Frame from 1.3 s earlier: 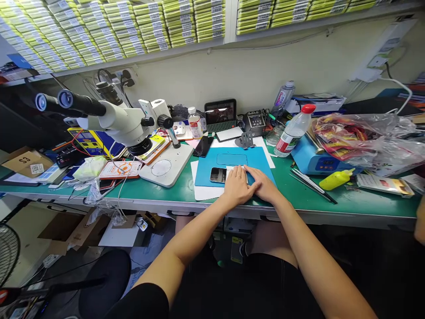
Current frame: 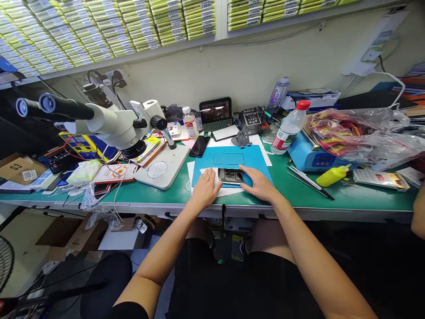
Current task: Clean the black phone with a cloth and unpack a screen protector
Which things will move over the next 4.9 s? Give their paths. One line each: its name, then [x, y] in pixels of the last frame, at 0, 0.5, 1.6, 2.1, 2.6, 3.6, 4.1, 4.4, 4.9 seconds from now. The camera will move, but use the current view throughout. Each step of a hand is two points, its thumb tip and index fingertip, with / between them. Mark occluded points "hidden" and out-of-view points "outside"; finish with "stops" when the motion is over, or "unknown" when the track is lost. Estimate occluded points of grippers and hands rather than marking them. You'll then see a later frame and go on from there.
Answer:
white cleaning cloth: [211, 175] [232, 171] [206, 176] [196, 174] [200, 180] [200, 180] hidden hidden hidden
clear screen protector: [228, 159] [228, 159] [228, 159] [228, 158] [230, 157] [230, 157] [226, 160] [225, 168] [223, 172]
left hand: [221, 182]/[215, 171] [249, 179]/[240, 167] [205, 177]/[207, 177] [201, 174]/[200, 171] [223, 164]/[221, 152] [223, 165]/[228, 149] [222, 167]/[225, 150] [213, 176]/[211, 155] [213, 181]/[213, 164]
right hand: [242, 183]/[237, 165] [248, 183]/[246, 158] [239, 165]/[238, 146] [238, 163]/[234, 148] [242, 164]/[240, 159] [242, 145]/[236, 161] [235, 162]/[230, 162] [239, 175]/[234, 158] [234, 181]/[231, 161]

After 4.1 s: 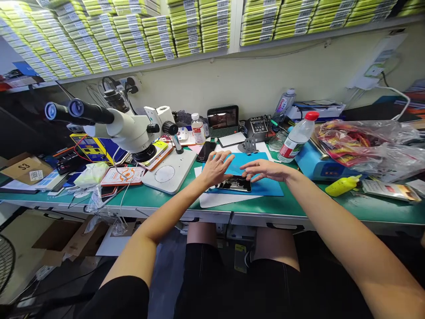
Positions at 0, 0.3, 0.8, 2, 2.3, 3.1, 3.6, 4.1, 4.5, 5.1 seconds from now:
clear screen protector: [236, 167] [234, 175] [232, 179] stops
left hand: [230, 174]/[234, 157] [222, 182]/[220, 161] [221, 188]/[220, 171] stops
right hand: [245, 169]/[239, 169] [247, 182]/[242, 165] [242, 188]/[239, 168] stops

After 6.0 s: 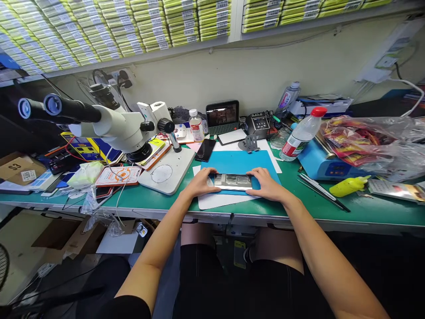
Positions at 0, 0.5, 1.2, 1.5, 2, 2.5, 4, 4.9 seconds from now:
white cleaning cloth: hidden hidden [203, 182] [203, 183] [215, 182] [243, 184] [220, 180] [245, 190]
black phone: [233, 182] [233, 182] [233, 182] [233, 182] [235, 182] [220, 179] [237, 183] [232, 181]
left hand: [221, 189]/[218, 173] [220, 189]/[218, 172] [201, 179]/[202, 175] [204, 180]/[204, 182] [216, 185]/[220, 184] [239, 191]/[243, 187] [214, 182]/[220, 179] [241, 194]/[243, 191]

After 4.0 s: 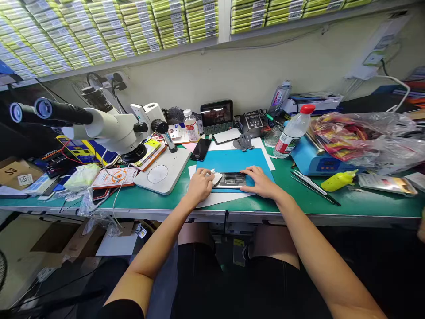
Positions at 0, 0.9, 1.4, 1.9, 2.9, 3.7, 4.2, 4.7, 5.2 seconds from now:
white cleaning cloth: [214, 178] [238, 187] [241, 186] [219, 184] [224, 184] [231, 185] [223, 185] [233, 180] [220, 179]
black phone: [230, 181] [226, 178] [227, 177] [231, 180] [233, 180] [229, 178] [230, 180] [216, 179] [232, 181]
left hand: [208, 180]/[215, 178] [234, 191]/[236, 188] [237, 192]/[243, 187] [213, 191]/[222, 182] [220, 191]/[224, 183] [227, 193]/[229, 183] [221, 195]/[223, 182] [233, 192]/[233, 177] [219, 190]/[220, 178]

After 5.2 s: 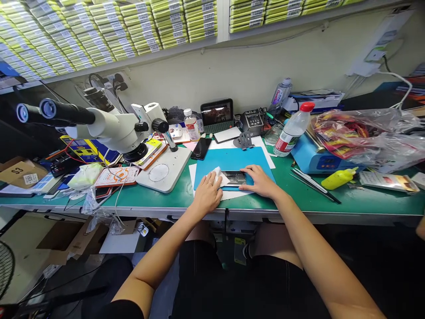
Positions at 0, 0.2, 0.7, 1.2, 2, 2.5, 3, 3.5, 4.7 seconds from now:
white cleaning cloth: [220, 177] [223, 178] [241, 180] [240, 180] [232, 176] [212, 172] [213, 179] [238, 182] [216, 172]
black phone: [232, 179] [235, 179] [218, 178] [213, 175] [222, 178] [236, 178] [233, 178] [225, 178] [236, 178]
left hand: [219, 188]/[221, 176] [224, 188]/[227, 179] [240, 190]/[246, 183] [232, 184]/[241, 174] [214, 185]/[212, 169] [213, 185]/[212, 165] [214, 191]/[215, 166] [216, 187]/[215, 168] [212, 184]/[214, 167]
right hand: [238, 187]/[237, 171] [238, 189]/[237, 171] [239, 192]/[237, 171] [240, 184]/[238, 168] [232, 176]/[231, 179] [209, 175]/[209, 177] [206, 185]/[210, 183] [239, 187]/[235, 185] [210, 180]/[209, 173]

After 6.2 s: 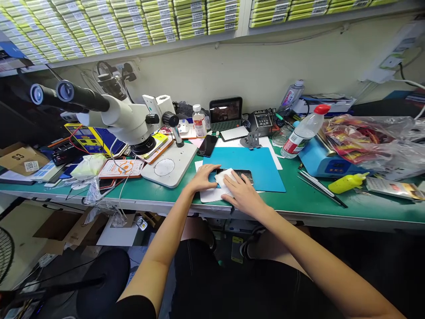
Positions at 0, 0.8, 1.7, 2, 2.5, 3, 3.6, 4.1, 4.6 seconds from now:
white cleaning cloth: [225, 180] [238, 180] [241, 176] [242, 176] [236, 174] [232, 176] [233, 177] [232, 175] [235, 172]
black phone: [244, 176] [225, 177] [227, 178] [227, 178] [224, 176] stops
left hand: [215, 183]/[222, 167] [225, 184]/[223, 166] [225, 184]/[224, 165] [225, 183]/[223, 164] [225, 183]/[223, 164] [225, 186]/[224, 166] [224, 184]/[225, 168] stops
right hand: [223, 195]/[221, 180] [237, 195]/[232, 177] [236, 191]/[239, 173] [236, 190]/[239, 173] [235, 184]/[232, 173] [236, 186]/[231, 177] [236, 184]/[231, 178] [236, 182]/[231, 176] [231, 190]/[231, 171]

